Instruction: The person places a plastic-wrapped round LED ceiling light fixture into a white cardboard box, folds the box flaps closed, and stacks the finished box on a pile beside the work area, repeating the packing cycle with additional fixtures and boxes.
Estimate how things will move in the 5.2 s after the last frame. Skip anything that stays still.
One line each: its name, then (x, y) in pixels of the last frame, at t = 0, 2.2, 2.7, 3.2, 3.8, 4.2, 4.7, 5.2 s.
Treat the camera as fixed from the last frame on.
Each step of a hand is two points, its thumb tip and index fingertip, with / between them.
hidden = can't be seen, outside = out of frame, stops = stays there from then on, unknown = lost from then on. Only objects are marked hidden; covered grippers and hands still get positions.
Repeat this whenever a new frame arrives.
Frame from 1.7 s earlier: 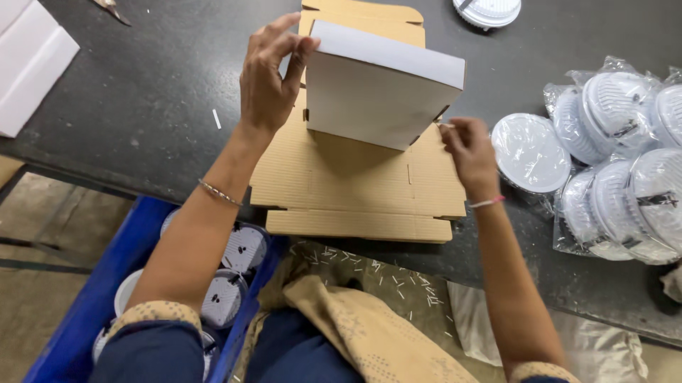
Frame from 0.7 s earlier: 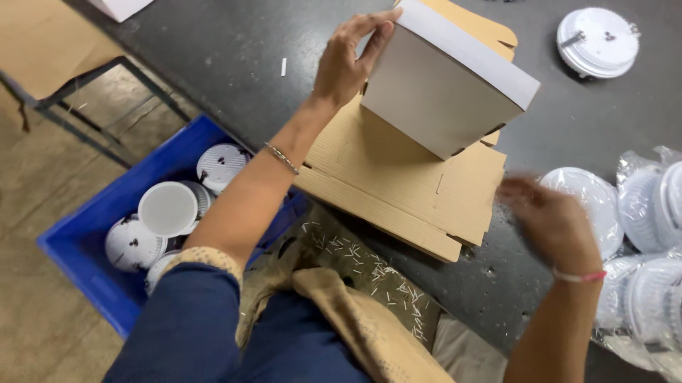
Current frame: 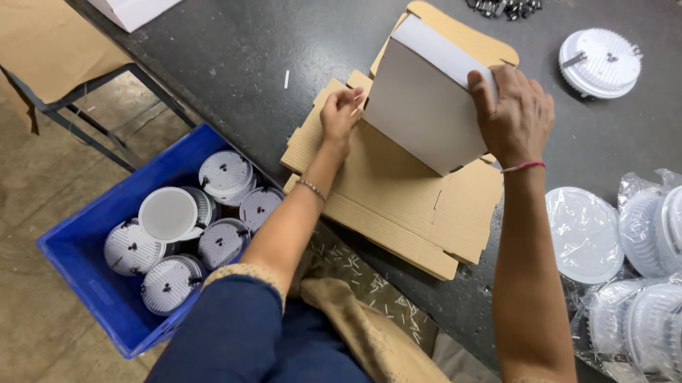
white and brown folding cardboard box: (396, 172) (396, 172) (396, 172) (388, 158) (390, 145) (404, 155) (403, 153) (404, 149)
left hand: (358, 92)/(360, 91) outside (274, 111)/(257, 81) (277, 153)/(269, 137) (288, 151)/(293, 141) (357, 199)/(357, 160) (376, 133)/(365, 120) (377, 109)/(378, 86)
right hand: (473, 75)/(490, 78) (440, 180)/(439, 183) (438, 182)/(432, 185) (456, 239)/(485, 241) (481, 251)/(481, 235) (403, 217)/(434, 201) (458, 168)/(442, 172) (438, 162)/(468, 154)

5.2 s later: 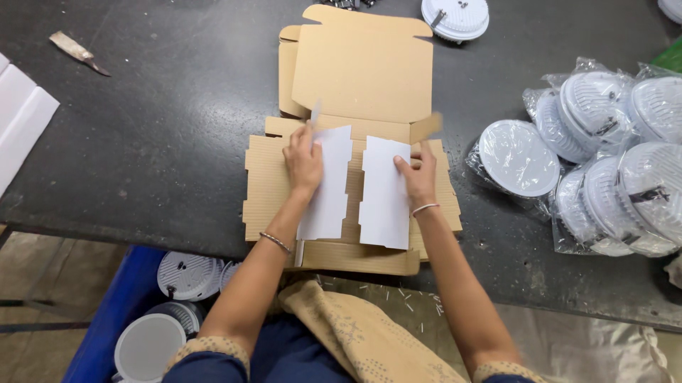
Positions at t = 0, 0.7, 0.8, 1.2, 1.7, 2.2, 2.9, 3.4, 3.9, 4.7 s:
white and brown folding cardboard box: (358, 160) (328, 162) (333, 158) (352, 176) (366, 186) (367, 175) (363, 166) (361, 167) (370, 169) (395, 155)
left hand: (319, 140)/(307, 119) (308, 119)/(308, 126) (304, 113)/(305, 127) (211, 195)/(228, 194) (355, 287)/(350, 257) (327, 243)/(324, 212) (286, 101)/(320, 117) (303, 136)/(298, 126) (334, 161)/(303, 141) (394, 242)/(379, 219)
right hand: (397, 157)/(415, 137) (378, 130)/(374, 114) (399, 111)/(386, 108) (492, 190)/(462, 191) (395, 296)/(399, 281) (389, 263)/(373, 245) (391, 244)/(380, 238) (383, 246)/(366, 231) (364, 255)/(361, 249) (409, 228)/(407, 216)

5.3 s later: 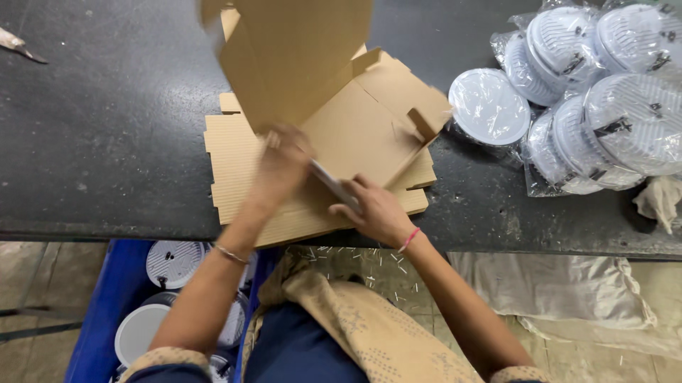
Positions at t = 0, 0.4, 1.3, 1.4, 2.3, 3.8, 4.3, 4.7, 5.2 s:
white and brown folding cardboard box: (346, 117) (317, 112) (338, 132) (339, 130) (334, 129) (322, 125) (301, 140) (329, 123) (330, 110)
plastic-wrapped round LED light fixture: (488, 106) (488, 106) (488, 106) (488, 106) (488, 106) (488, 106) (508, 105) (438, 115) (330, 151)
left hand: (303, 156)/(301, 144) (352, 179)/(342, 152) (287, 192)/(298, 182) (292, 188)/(301, 178) (322, 221)/(305, 180) (361, 181)/(341, 172) (343, 201)/(354, 191) (364, 184)/(362, 173) (256, 77)/(213, 55)
right hand: (343, 203)/(347, 185) (422, 150)/(409, 138) (395, 216)/(391, 192) (388, 205)/(382, 182) (395, 215)/(365, 170) (369, 172)/(368, 153) (484, 103)/(486, 87) (490, 104)/(489, 91) (393, 95)/(402, 96)

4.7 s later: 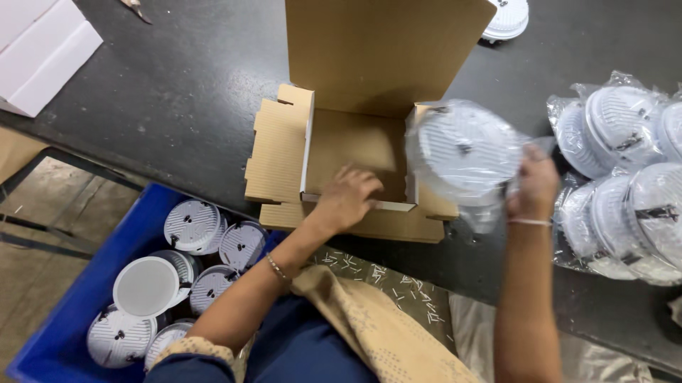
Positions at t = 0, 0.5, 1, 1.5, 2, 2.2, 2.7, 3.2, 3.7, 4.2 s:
white and brown folding cardboard box: (360, 133) (364, 120) (363, 117) (356, 160) (358, 135) (369, 89) (373, 77) (374, 77) (374, 77) (368, 81)
plastic-wrapped round LED light fixture: (466, 151) (352, 157) (352, 157) hidden hidden hidden hidden hidden hidden hidden
left hand: (374, 197)/(376, 186) (303, 69)/(271, 41) (328, 33)/outside (298, 203)/(307, 166) (299, 139)/(285, 84) (316, 41)/(298, 10) outside/(309, 6) outside/(313, 1) outside (307, 50)/(308, 34)
right hand: (523, 157)/(525, 144) (427, 122)/(436, 125) (437, 61)/(453, 35) (414, 218)/(409, 176) (439, 158)/(450, 125) (446, 74)/(467, 57) (464, 32)/(464, 35) (462, 39)/(464, 35) (458, 41)/(465, 28) (438, 82)/(447, 66)

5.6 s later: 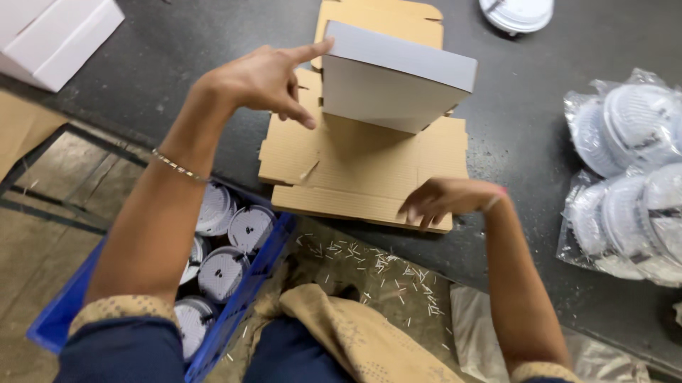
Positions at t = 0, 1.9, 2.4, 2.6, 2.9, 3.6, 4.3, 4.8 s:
white and brown folding cardboard box: (364, 149) (364, 149) (364, 149) (364, 149) (364, 149) (363, 130) (401, 136) (402, 151)
left hand: (310, 127)/(328, 37) outside unknown
right hand: (420, 196)/(409, 198) outside (270, 40)/(265, 51) (330, 83)/(323, 93) (382, 108)/(390, 99) (363, 190)/(363, 186) (458, 207)/(485, 204) (500, 212)/(501, 209)

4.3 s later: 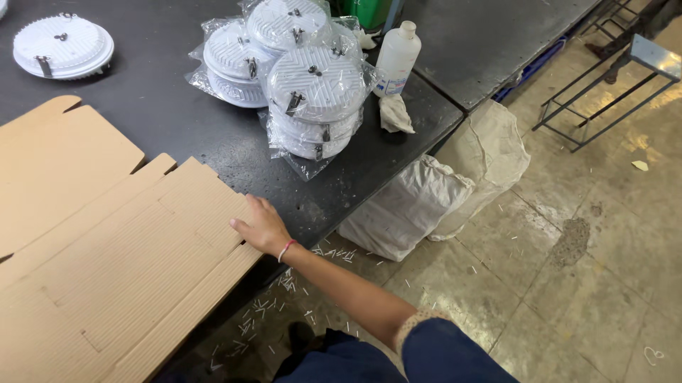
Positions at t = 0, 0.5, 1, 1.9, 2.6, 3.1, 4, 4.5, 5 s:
white and brown folding cardboard box: (112, 239) (122, 257) (115, 255) (110, 246) (93, 263) (86, 268) (42, 289) (18, 310) (47, 271)
right hand: (231, 222)/(248, 194) (253, 194)/(254, 189) (249, 214)/(238, 200) (173, 170)/(171, 177) (155, 213)/(148, 196) (125, 161)/(144, 186) (220, 358)/(207, 320) (199, 337)/(172, 325) (196, 282)/(181, 285)

